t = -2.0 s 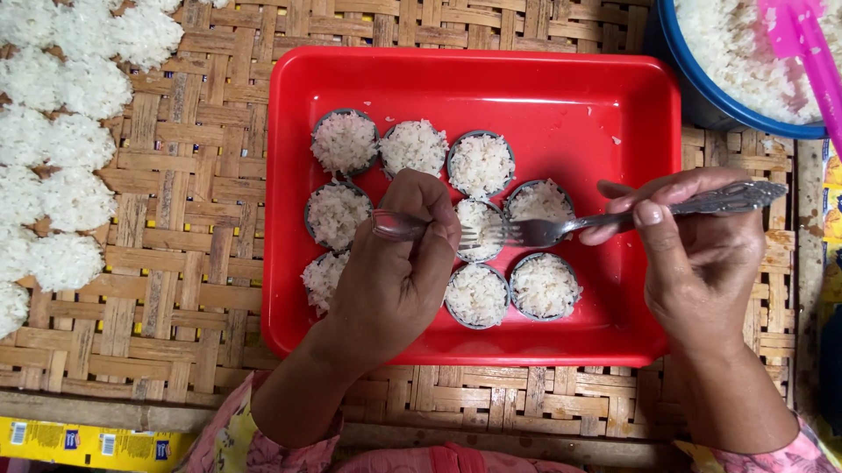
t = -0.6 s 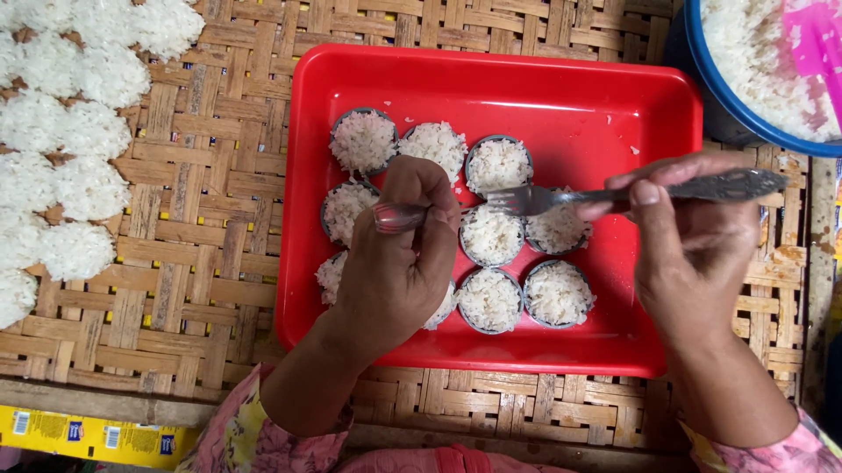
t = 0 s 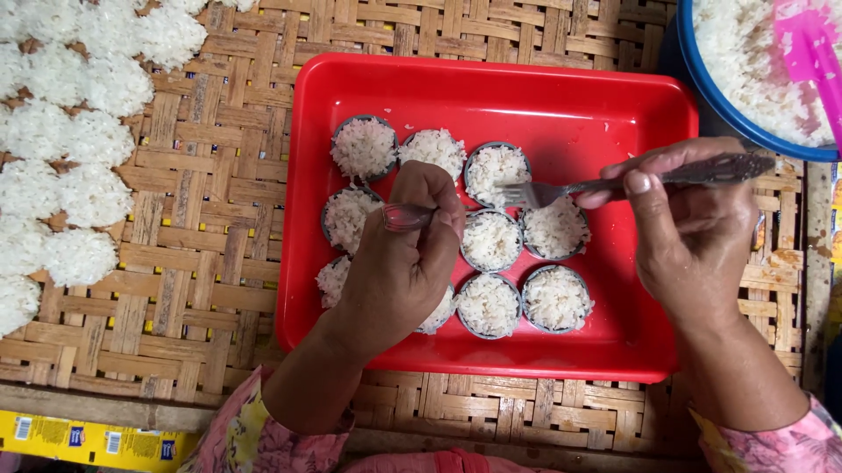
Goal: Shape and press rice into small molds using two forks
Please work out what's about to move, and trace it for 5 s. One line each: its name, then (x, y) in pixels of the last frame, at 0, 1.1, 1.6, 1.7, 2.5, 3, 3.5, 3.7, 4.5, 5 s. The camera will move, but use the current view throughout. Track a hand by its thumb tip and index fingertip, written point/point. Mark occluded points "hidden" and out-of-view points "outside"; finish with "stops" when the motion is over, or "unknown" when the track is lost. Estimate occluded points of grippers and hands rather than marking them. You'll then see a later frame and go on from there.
metal fork with ornate handle: (624, 183) (610, 110) (619, 115) (625, 115) (603, 139) (627, 144) (623, 145) (628, 149) (652, 129) (623, 113)
metal fork with ridged handle: (432, 215) (439, 202) (437, 203) (435, 202) (382, 197) (424, 200) (427, 201) (421, 199) (436, 208) (436, 210)
left hand: (447, 219)/(454, 218) (453, 210)/(465, 206) (452, 209)/(464, 205) (450, 208)/(460, 203) (407, 188)/(397, 181) (438, 207)/(444, 197) (442, 208)/(452, 201) (444, 202)/(445, 197) (453, 210)/(466, 208) (457, 214)/(470, 221)
right hand: (631, 175)/(659, 163) (616, 100)/(643, 88) (630, 106)/(655, 95) (639, 104)/(666, 91) (607, 131)/(635, 115) (637, 129)/(662, 107) (635, 130)/(661, 111) (633, 133)/(663, 116) (660, 111)/(694, 98) (630, 101)/(658, 88)

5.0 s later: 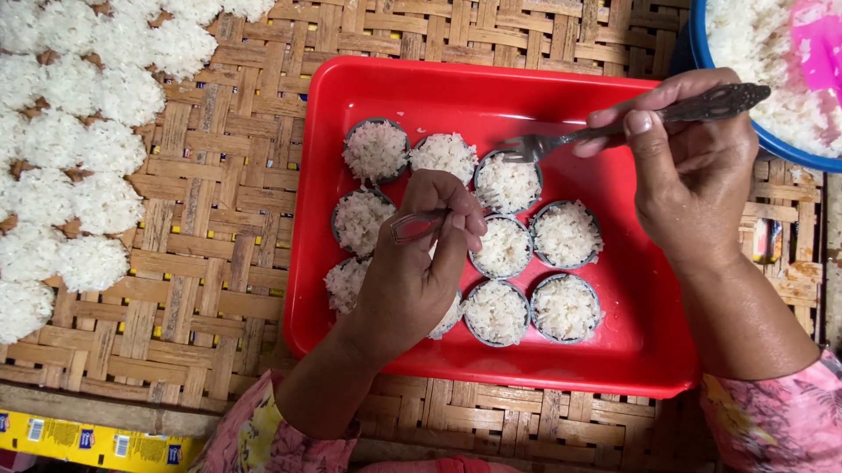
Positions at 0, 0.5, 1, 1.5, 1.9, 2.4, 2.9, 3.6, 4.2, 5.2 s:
metal fork with ornate handle: (626, 125) (639, 116) (546, 143) (576, 122) (581, 131) (590, 131) (599, 126) (581, 137) (576, 145) (573, 146)
metal fork with ridged handle: (442, 218) (428, 212) (375, 171) (389, 178) (386, 177) (386, 180) (377, 175) (379, 178) (377, 179) (363, 179)
left hand: (462, 223)/(475, 230) (447, 218)/(452, 212) (397, 178)/(395, 162) (400, 190)/(405, 173) (401, 187)/(403, 176) (402, 192)/(404, 179) (389, 189)/(396, 168) (393, 190)/(398, 171) (389, 186)/(396, 170) (382, 188)/(386, 168)
right hand: (633, 114)/(660, 101) (647, 105)/(671, 90) (556, 132)/(578, 118) (580, 107)/(602, 96) (580, 117)/(605, 101) (591, 115)/(611, 104) (618, 108)/(640, 94) (591, 122)/(614, 106) (585, 128)/(603, 113) (580, 131)/(603, 115)

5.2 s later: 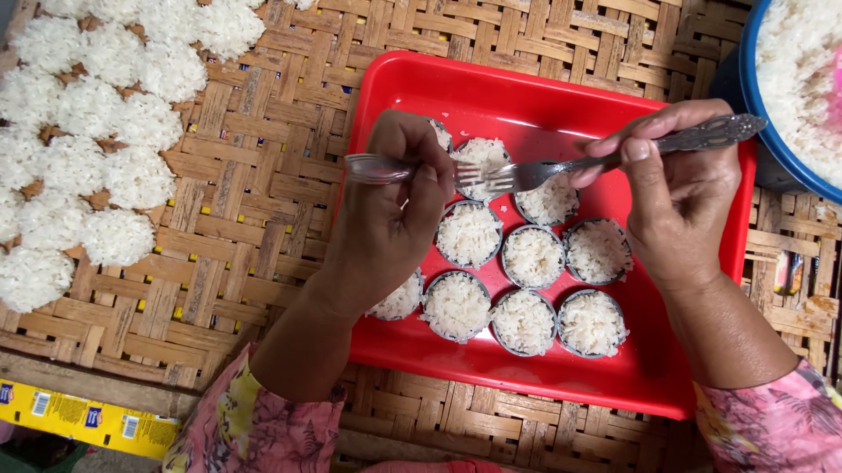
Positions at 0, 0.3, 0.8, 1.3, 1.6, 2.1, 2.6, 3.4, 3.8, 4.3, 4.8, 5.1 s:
metal fork with ornate handle: (618, 158) (610, 159) (599, 159) (587, 162) (603, 160) (590, 161) (596, 159) (577, 167) (597, 156) (610, 154) (623, 148) (619, 145)
metal fork with ridged handle: (413, 171) (411, 169) (384, 160) (405, 167) (401, 164) (402, 163) (385, 157) (403, 165) (407, 165) (412, 163) (424, 168) (428, 165)
left hand: (430, 182)/(439, 162) (425, 176)/(435, 161) (405, 166)/(410, 150) (419, 170)/(425, 162) (420, 170)/(426, 161) (419, 169)/(424, 158) (406, 162)/(414, 159) (420, 167)/(424, 157) (426, 172)/(432, 158) (427, 169)/(435, 159) (438, 176)/(444, 167) (446, 175)/(449, 166)
right hand: (627, 144)/(654, 129) (615, 148)/(641, 133) (604, 153)/(628, 138) (597, 155)/(618, 140) (607, 152)/(632, 137) (597, 155)/(618, 140) (601, 150)/(625, 136) (585, 162)/(601, 150) (604, 145)/(624, 135) (619, 146)/(639, 135) (631, 135)/(661, 123) (621, 138)/(650, 128)

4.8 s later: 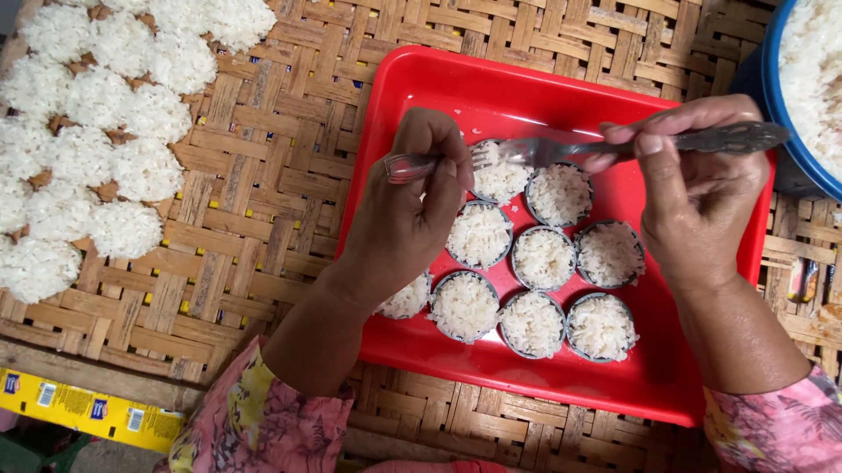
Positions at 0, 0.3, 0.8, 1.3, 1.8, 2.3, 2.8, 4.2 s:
metal fork with ornate handle: (637, 147) (633, 144) (629, 145) (656, 135) (643, 135) (634, 145) (651, 148) (665, 154)
left hand: (449, 172)/(457, 164) (458, 172)/(461, 163) (456, 174)/(461, 174) (456, 169)/(459, 161) (440, 169)/(449, 149) (461, 176)/(463, 166) (465, 175)/(464, 169) (470, 177)/(473, 171)
right hand: (645, 134)/(676, 122) (635, 137)/(664, 127) (637, 135)/(668, 124) (660, 125)/(693, 117) (651, 124)/(681, 114) (643, 131)/(671, 117) (653, 133)/(683, 122) (668, 133)/(692, 126)

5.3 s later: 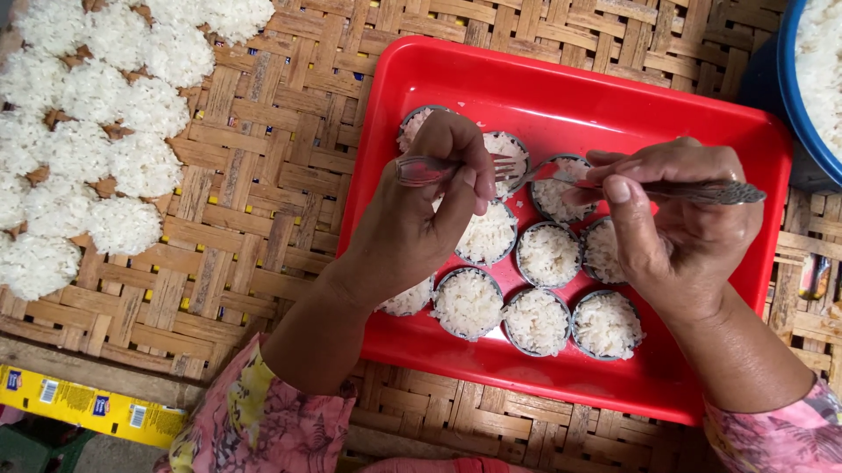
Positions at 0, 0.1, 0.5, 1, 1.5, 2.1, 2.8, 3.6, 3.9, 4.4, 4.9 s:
metal fork with ornate handle: (637, 189) (642, 193) (621, 206) (642, 193) (656, 177) (662, 175) (609, 171) (642, 127) (587, 117) (583, 125) (585, 117)
metal fork with ridged handle: (455, 169) (452, 167) (448, 165) (442, 164) (426, 154) (406, 148) (378, 137) (345, 127) (360, 134) (375, 138) (367, 129)
left hand: (474, 180)/(477, 171) (466, 179)/(470, 168) (463, 177)/(468, 167) (458, 175)/(464, 161) (443, 170)/(451, 146) (423, 155)/(428, 135) (400, 131)/(396, 119) (362, 127)/(364, 107) (371, 134)/(381, 123) (388, 142)/(397, 127) (379, 134)/(384, 117)
right hand: (614, 177)/(649, 169) (621, 181)/(658, 174) (603, 197)/(638, 197) (651, 177)/(680, 165) (671, 166)/(684, 149) (679, 161)/(688, 149) (615, 159)/(620, 151) (660, 122)/(673, 106) (602, 104)/(606, 101) (587, 112)/(599, 102) (596, 102)/(603, 100)

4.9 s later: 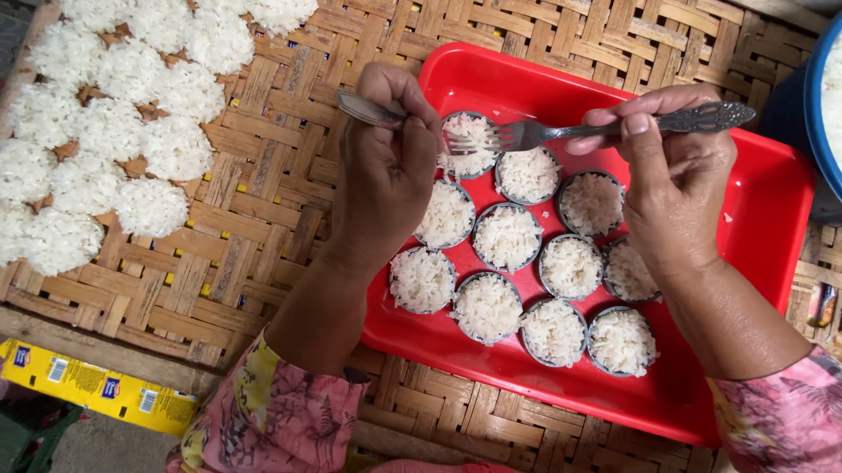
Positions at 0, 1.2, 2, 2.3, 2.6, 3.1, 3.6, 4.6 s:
metal fork with ornate handle: (616, 129) (603, 141) (609, 152) (590, 150) (590, 149) (570, 155) (581, 154) (544, 116)
metal fork with ridged handle: (405, 125) (395, 124) (380, 118) (386, 123) (380, 119) (368, 114) (362, 114) (360, 120)
left hand: (416, 130)/(424, 114) (407, 127)/(415, 113) (400, 120)/(405, 112) (403, 129)/(412, 115) (395, 125)/(404, 110) (387, 107)/(389, 98) (378, 106)/(383, 93) (376, 114)/(384, 109)
right hand: (629, 115)/(635, 113) (622, 130)/(626, 117) (626, 135)/(634, 126) (598, 140)/(605, 134) (606, 136)/(616, 126) (579, 151)/(586, 141) (586, 142)/(595, 131) (558, 102)/(565, 100)

